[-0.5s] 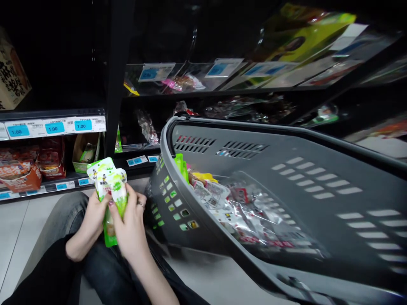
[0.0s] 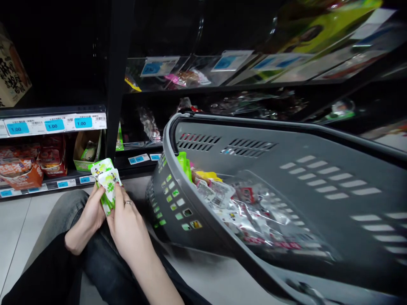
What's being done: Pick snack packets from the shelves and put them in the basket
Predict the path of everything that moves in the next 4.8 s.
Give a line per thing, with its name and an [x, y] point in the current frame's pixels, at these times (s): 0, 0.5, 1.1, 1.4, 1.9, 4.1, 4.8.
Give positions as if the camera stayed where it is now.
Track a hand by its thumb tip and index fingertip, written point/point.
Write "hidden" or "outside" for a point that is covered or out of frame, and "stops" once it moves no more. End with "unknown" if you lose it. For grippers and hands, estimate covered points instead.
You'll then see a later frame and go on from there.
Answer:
bunch of green snack packets: [106, 186] [106, 185] [101, 192] [103, 195] [106, 196] hidden [101, 209]
single green snack packet: [109, 190] [108, 187] [129, 214] [134, 215] [139, 212] [130, 220] [139, 214]
left hand: [106, 183]/[105, 174] [112, 186]/[107, 177] [109, 187]/[107, 177] [114, 191]/[110, 175] [115, 193]/[112, 177] unknown
right hand: [115, 211]/[115, 183] [117, 209]/[115, 184] [130, 200]/[131, 187] [135, 203]/[137, 186] [139, 202]/[139, 186] [142, 200]/[138, 182] [146, 194]/[144, 182]

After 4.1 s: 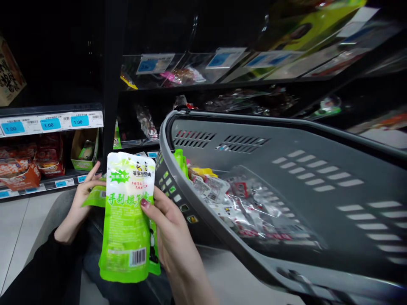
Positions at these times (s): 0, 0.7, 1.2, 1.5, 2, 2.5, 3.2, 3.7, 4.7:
bunch of green snack packets: hidden [100, 207] [97, 188] [101, 192] [102, 195] [99, 194] [115, 206] [114, 205] [103, 195]
single green snack packet: [128, 217] [138, 211] [136, 204] [137, 203] [135, 209] [131, 206] [115, 207] [115, 205] [147, 190]
right hand: [140, 196]/[136, 179] [144, 191]/[142, 180] [144, 188]/[144, 179] [145, 188]/[146, 177] [147, 194]/[143, 176] [138, 193]/[136, 180] [127, 192]/[129, 181] [116, 199]/[123, 194] [153, 196]/[162, 195]

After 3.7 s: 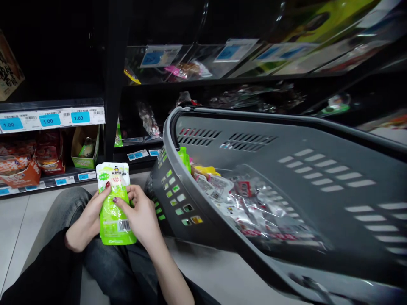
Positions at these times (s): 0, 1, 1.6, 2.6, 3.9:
bunch of green snack packets: [115, 204] [103, 194] [105, 199] [107, 199] [101, 189]
single green snack packet: [116, 204] [149, 189] [128, 193] [135, 188] [145, 191]
left hand: [112, 184]/[117, 184] [107, 185]/[106, 180] [106, 186]/[112, 184] [112, 182]/[114, 180] [95, 175]/[109, 172]
right hand: [117, 198]/[124, 193] [156, 196]/[166, 194] [134, 191]/[135, 182] [140, 186]/[146, 195] [156, 199]/[155, 198]

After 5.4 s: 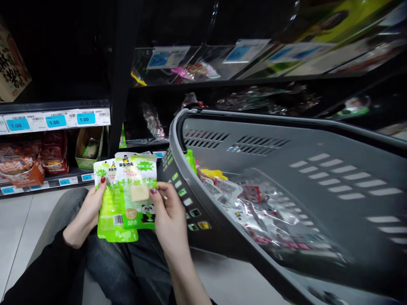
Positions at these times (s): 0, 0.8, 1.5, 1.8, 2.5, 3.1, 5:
bunch of green snack packets: [111, 203] [106, 194] [99, 189] [99, 191] [101, 196] [117, 202] [191, 177]
single green snack packet: [137, 191] [157, 209] [141, 203] [152, 217] [157, 201] [116, 202] hidden
left hand: [107, 178]/[115, 182] [96, 173]/[105, 174] [90, 168]/[101, 167] unknown
right hand: [151, 189]/[148, 191] [169, 180]/[136, 184] [144, 190]/[133, 188] [158, 204]/[143, 199] [156, 194]/[146, 187] [112, 204]/[115, 191] unknown

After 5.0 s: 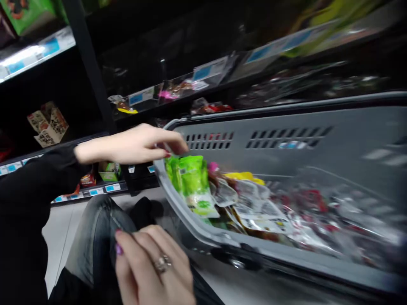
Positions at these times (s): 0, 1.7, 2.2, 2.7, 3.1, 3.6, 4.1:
bunch of red snack packets: [87, 177] hidden [80, 173] [79, 262] [116, 214] [134, 209] [129, 210]
single red snack packet: hidden hidden hidden hidden [112, 211] [129, 201] [122, 200]
right hand: [127, 243]/[116, 233] [106, 222]/[102, 216] [106, 219]/[102, 217] [69, 278]/[82, 208] [110, 215]/[116, 193] [127, 205]/[129, 190] [126, 203]/[131, 188]

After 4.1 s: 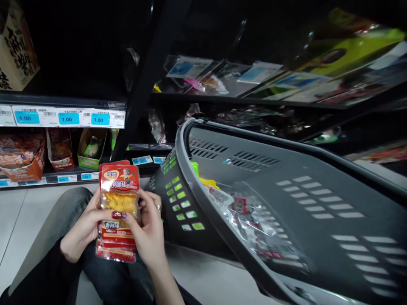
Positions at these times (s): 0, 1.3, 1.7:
bunch of red snack packets: [118, 210] [110, 202] [112, 203]
single red snack packet: [120, 204] [147, 211] [150, 211]
left hand: [118, 214]/[114, 187] [109, 191]/[107, 185] [114, 194]/[107, 182]
right hand: [126, 209]/[135, 189] [154, 216]/[153, 182] [151, 203]/[152, 203]

